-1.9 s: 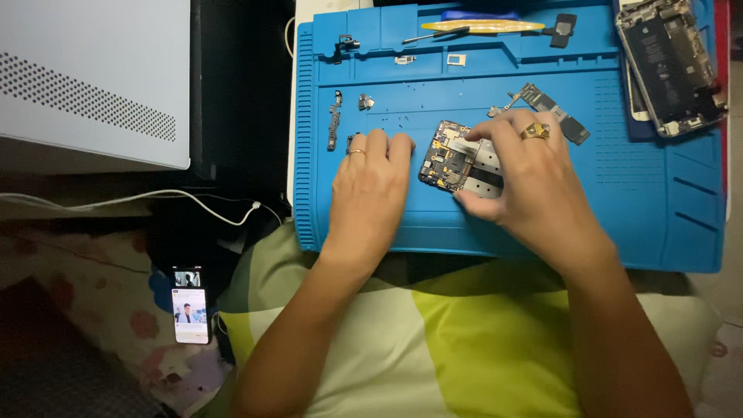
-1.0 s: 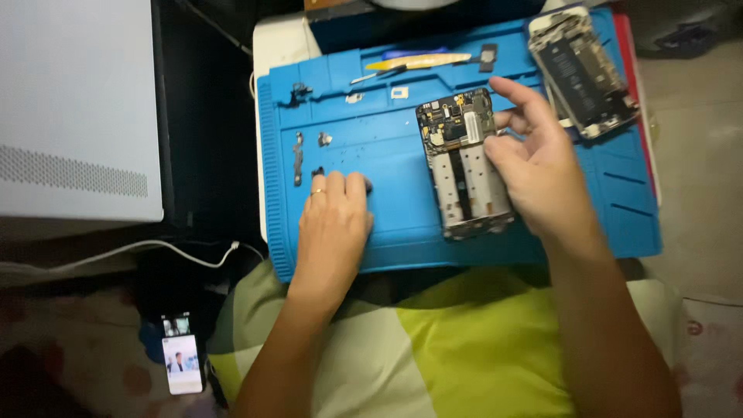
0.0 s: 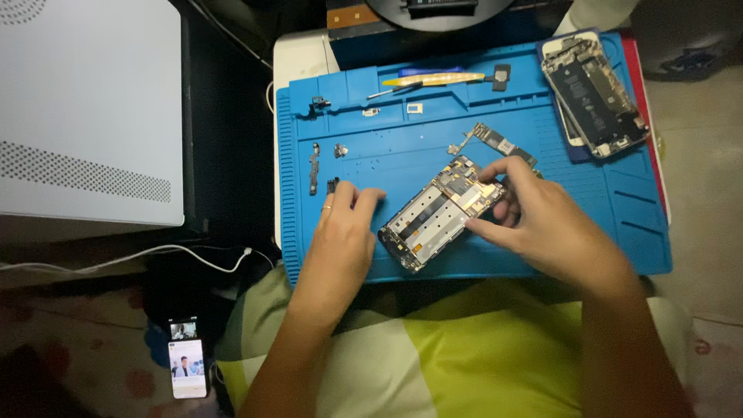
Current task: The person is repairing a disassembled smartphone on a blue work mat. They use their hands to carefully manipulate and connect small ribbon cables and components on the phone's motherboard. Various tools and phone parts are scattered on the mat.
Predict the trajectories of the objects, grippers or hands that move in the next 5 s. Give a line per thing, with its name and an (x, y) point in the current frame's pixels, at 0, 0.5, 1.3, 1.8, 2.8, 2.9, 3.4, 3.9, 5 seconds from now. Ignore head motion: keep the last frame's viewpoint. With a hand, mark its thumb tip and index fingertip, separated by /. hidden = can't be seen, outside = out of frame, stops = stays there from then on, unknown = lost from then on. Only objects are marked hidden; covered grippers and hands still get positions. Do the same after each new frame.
open phone chassis with motherboard: (441, 215) (437, 219) (441, 207) (456, 202) stops
black speaker module: (332, 187) (332, 187) (330, 199) (334, 168) (417, 206) (414, 204) (401, 206) stops
left hand: (357, 235)/(381, 200) (308, 178)/(319, 168) (343, 228)/(339, 194) (321, 176)/(323, 175) (420, 242)/(414, 206) (420, 236)/(411, 204) (397, 236)/(393, 196) (401, 236)/(401, 197) (405, 235)/(388, 213)
right hand: (471, 230)/(479, 184) (469, 241)/(489, 204) (439, 242)/(440, 190) (418, 226)/(415, 200) (426, 215)/(422, 221) (426, 215)/(422, 221) (422, 247)/(421, 197) (425, 238)/(410, 197) (424, 233)/(412, 202)

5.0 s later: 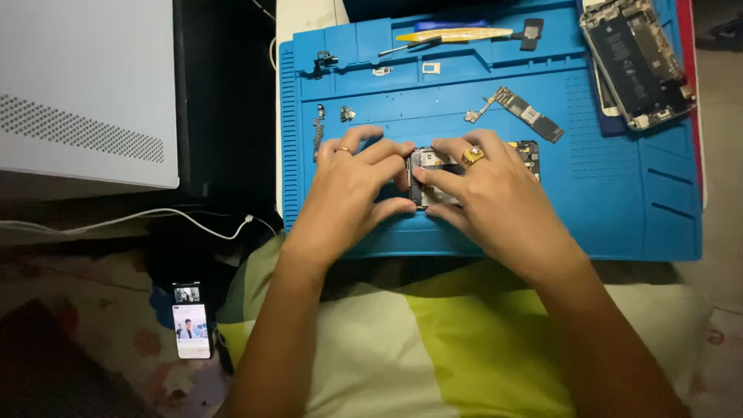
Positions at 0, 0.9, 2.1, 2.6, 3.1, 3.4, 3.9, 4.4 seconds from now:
small metal screwdriver bit: hidden (369, 183) (407, 167) hidden hidden hidden hidden hidden
left hand: (413, 210)/(397, 186) (353, 189)/(370, 167) (406, 169)/(407, 159) (424, 159)/(426, 147) (379, 110)/(377, 106) (373, 113)/(375, 107) (371, 117)/(372, 113) (405, 143)/(402, 139)
right hand: (434, 208)/(423, 174) (436, 214)/(423, 154) (412, 174)/(408, 176) (424, 169)/(429, 173) (451, 151)/(443, 147) (449, 147)/(441, 147) (449, 144)/(439, 147) (429, 160)/(429, 148)

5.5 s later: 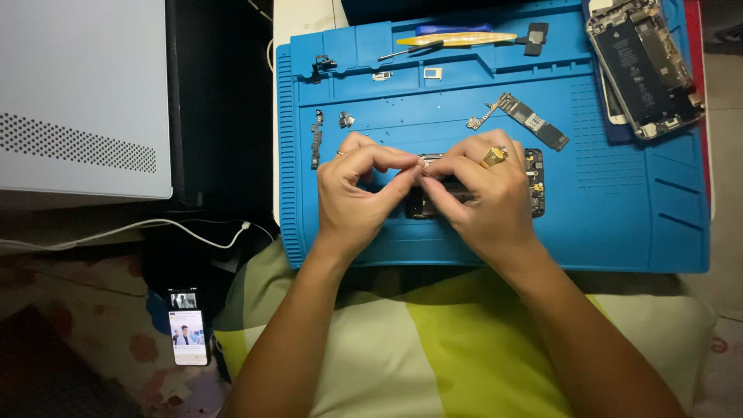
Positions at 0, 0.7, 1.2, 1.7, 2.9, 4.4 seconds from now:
left hand: (420, 166)/(416, 161) (419, 170)/(416, 163) (424, 167)/(418, 165) (421, 165)/(412, 158) (423, 169)/(422, 171) (396, 149)/(398, 157)
right hand: (425, 172)/(430, 176) (424, 174)/(434, 177) (421, 174)/(432, 174) (424, 170)/(428, 168) (426, 170)/(433, 175) (418, 195)/(418, 182)

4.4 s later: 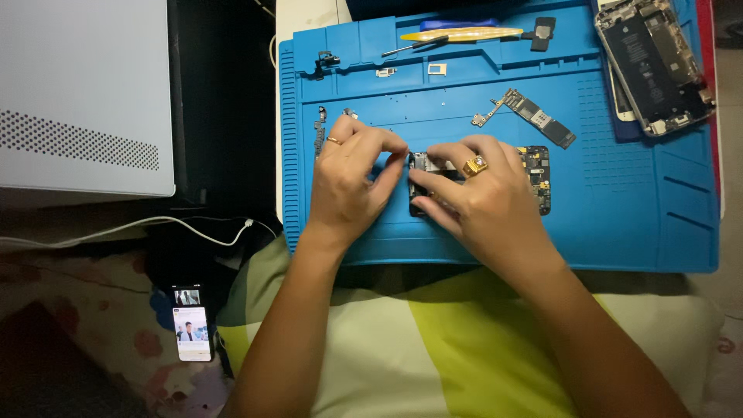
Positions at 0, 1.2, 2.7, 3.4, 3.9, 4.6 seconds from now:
small metal screwdriver bit: (407, 161) (420, 158) hidden (377, 172) hidden hidden
left hand: (400, 146)/(402, 154) (412, 151)/(416, 152) (427, 148)/(423, 148) stops
right hand: (423, 192)/(422, 179) (418, 210)/(420, 180) stops

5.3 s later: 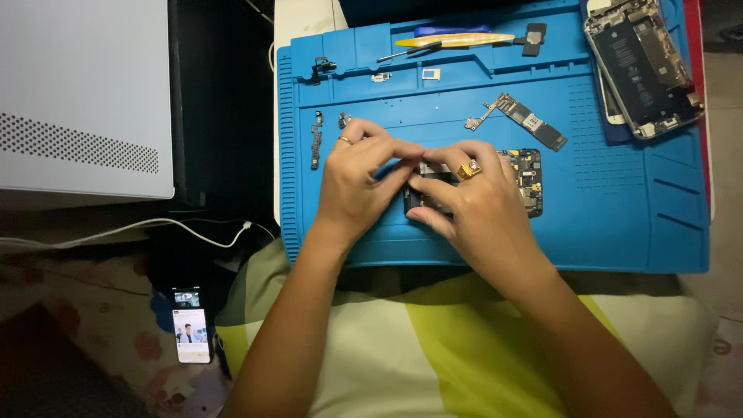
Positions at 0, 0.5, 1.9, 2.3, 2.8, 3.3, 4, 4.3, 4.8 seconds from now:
left hand: (413, 158)/(419, 153) (407, 154)/(416, 151) (353, 136)/(351, 130) (353, 134)/(354, 132) (392, 150)/(391, 145) (420, 164)/(417, 158) (420, 165)/(420, 160) (411, 162)/(414, 160) (414, 164)/(418, 166)
right hand: (413, 214)/(417, 183) (413, 214)/(418, 169) (435, 179)/(428, 152) (437, 175)/(428, 157) (430, 174)/(429, 159) (428, 171)/(431, 170) (430, 171)/(435, 171) (422, 182)/(433, 162) (421, 189)/(435, 162)

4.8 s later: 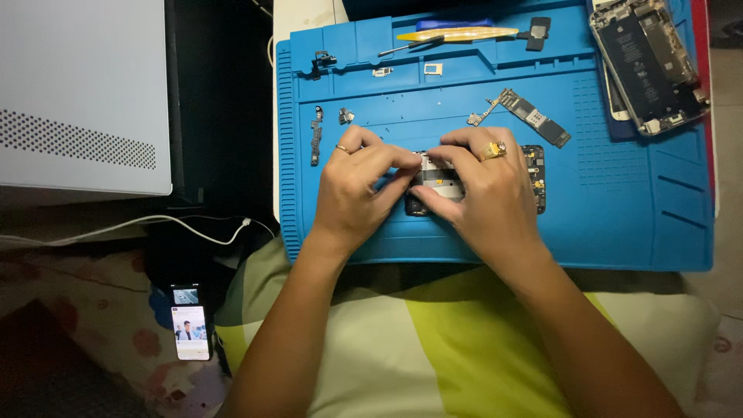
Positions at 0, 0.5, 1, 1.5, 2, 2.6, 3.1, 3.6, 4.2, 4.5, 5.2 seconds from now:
small metal screwdriver bit: hidden hidden (416, 187) (413, 183) (410, 175) (397, 167) (400, 169) (400, 167) (404, 168) (408, 175) (414, 181)
left hand: (414, 160)/(419, 163) (413, 163)/(417, 165) (410, 185)/(413, 181) (406, 186)/(408, 177) (404, 175)/(405, 172) (394, 166)/(391, 164) (395, 167)/(400, 164) (396, 164)/(398, 162) (400, 167)/(396, 166) (408, 174)/(404, 171) (414, 183)/(405, 184)
right hand: (421, 185)/(436, 158) (422, 188)/(435, 157) (417, 213)/(428, 154) (417, 213)/(430, 155) (416, 215)/(428, 156) (411, 177)/(428, 176) (423, 170)/(435, 174) (446, 159)/(463, 182) (437, 177)/(443, 173) (436, 176)/(435, 166) (421, 187)/(437, 163)

